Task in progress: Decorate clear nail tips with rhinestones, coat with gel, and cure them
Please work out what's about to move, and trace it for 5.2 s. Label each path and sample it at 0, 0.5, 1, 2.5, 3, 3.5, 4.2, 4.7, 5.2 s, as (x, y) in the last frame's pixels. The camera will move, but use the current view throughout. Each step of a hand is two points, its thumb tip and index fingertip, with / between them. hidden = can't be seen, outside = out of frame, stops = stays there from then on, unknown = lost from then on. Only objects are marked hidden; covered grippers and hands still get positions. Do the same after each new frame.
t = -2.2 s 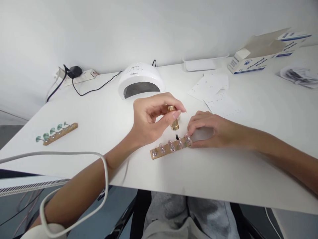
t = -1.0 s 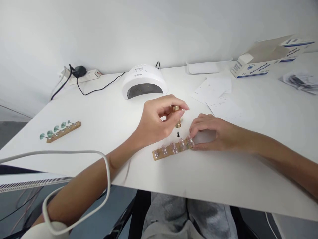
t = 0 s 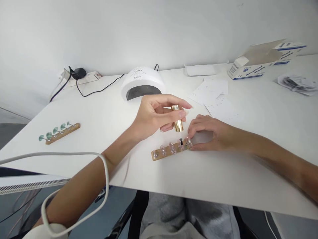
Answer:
gold-capped gel brush: (177, 119) (184, 128) (178, 121) (185, 127) (176, 112) (165, 97) (176, 106) (176, 106) (164, 93)
left hand: (186, 115)/(192, 108) (194, 127)/(192, 121) (189, 120)/(187, 115) (196, 127)/(199, 117) (185, 109)/(185, 96) (172, 93)/(167, 83) (182, 106)/(183, 102) (183, 106)/(187, 104) (171, 89)/(170, 79)

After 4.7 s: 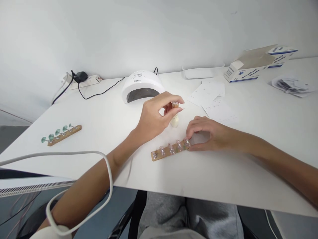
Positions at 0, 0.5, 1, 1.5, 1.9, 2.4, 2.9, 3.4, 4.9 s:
gold-capped gel brush: (175, 108) (163, 96) (155, 94) (158, 98) (166, 112) (173, 119) (171, 117) (172, 119) (172, 115)
wooden stand with clear pinkish nail tips: (171, 150) (171, 150) (171, 150) (171, 150) (171, 150) (173, 142) stops
left hand: (181, 108)/(185, 105) (170, 91)/(168, 83) (158, 82)/(157, 81) (162, 86)/(162, 84) (175, 103)/(173, 101) (183, 114)/(179, 111) (181, 113)/(179, 109) (183, 117)/(181, 112) (181, 112)/(181, 105)
right hand: (190, 150)/(190, 143) (191, 151)/(189, 143) (175, 129)/(174, 116) (184, 124)/(172, 113) (191, 152)/(183, 134) (190, 146)/(193, 140) stops

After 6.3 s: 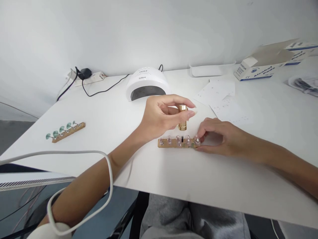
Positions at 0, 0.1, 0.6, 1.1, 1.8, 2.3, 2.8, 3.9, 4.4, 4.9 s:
gold-capped gel brush: (182, 119) (185, 123) (178, 115) (180, 118) (180, 119) (180, 121) (177, 115) (178, 116) (181, 125) (180, 126)
left hand: (196, 114)/(194, 110) (198, 118)/(196, 114) (191, 110)/(189, 108) (192, 113)/(190, 111) (193, 114)/(192, 112) (192, 115)/(189, 114) (189, 109)/(186, 108) (191, 111)/(188, 108) (196, 123)/(193, 121) (194, 120)/(191, 119)

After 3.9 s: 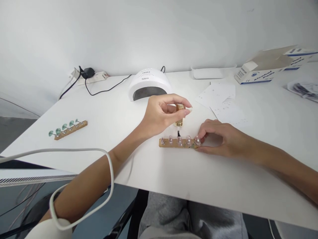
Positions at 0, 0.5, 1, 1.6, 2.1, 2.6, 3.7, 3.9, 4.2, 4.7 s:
gold-capped gel brush: (180, 116) (183, 125) (182, 126) (176, 114) (177, 120) (179, 121) (180, 118) (179, 117) (182, 120) (182, 121)
left hand: (192, 112)/(190, 109) (197, 123)/(195, 121) (196, 121)/(193, 120) (186, 107)/(186, 104) (186, 117)/(185, 115) (191, 122)/(183, 118) (191, 116)/(184, 114) (190, 112)/(183, 111) (195, 117)/(187, 114) (198, 120)/(190, 117)

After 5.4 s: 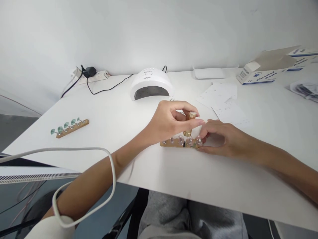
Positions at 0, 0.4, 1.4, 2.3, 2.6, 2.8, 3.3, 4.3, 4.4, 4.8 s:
gold-capped gel brush: (189, 125) (185, 120) (173, 96) (183, 107) (177, 100) (173, 96) (178, 104) (176, 123) (176, 122) (174, 118)
left hand: (207, 125)/(197, 120) (201, 117)/(193, 114) (180, 90)/(178, 87) (190, 108)/(197, 98) (183, 97)/(186, 87) (179, 91)/(180, 83) (183, 99)/(186, 92) (183, 121)/(191, 112) (182, 121)/(191, 111) (178, 116)/(186, 104)

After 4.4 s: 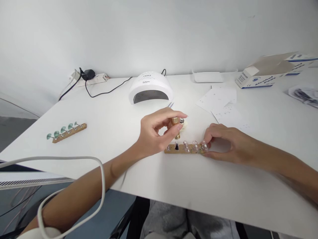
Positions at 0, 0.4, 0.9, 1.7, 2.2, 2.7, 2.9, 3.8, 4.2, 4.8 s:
gold-capped gel brush: (176, 129) (173, 125) (178, 129) (181, 113) (180, 122) (182, 127) (184, 128) (183, 126) (185, 129) (184, 126)
left hand: (182, 128)/(191, 118) (178, 123)/(187, 112) (184, 129)/(193, 118) (185, 107)/(194, 100) (188, 123)/(192, 110) (193, 129)/(198, 112) (195, 130)/(200, 113) (193, 128)/(200, 113) (195, 130)/(201, 113) (193, 126)/(202, 113)

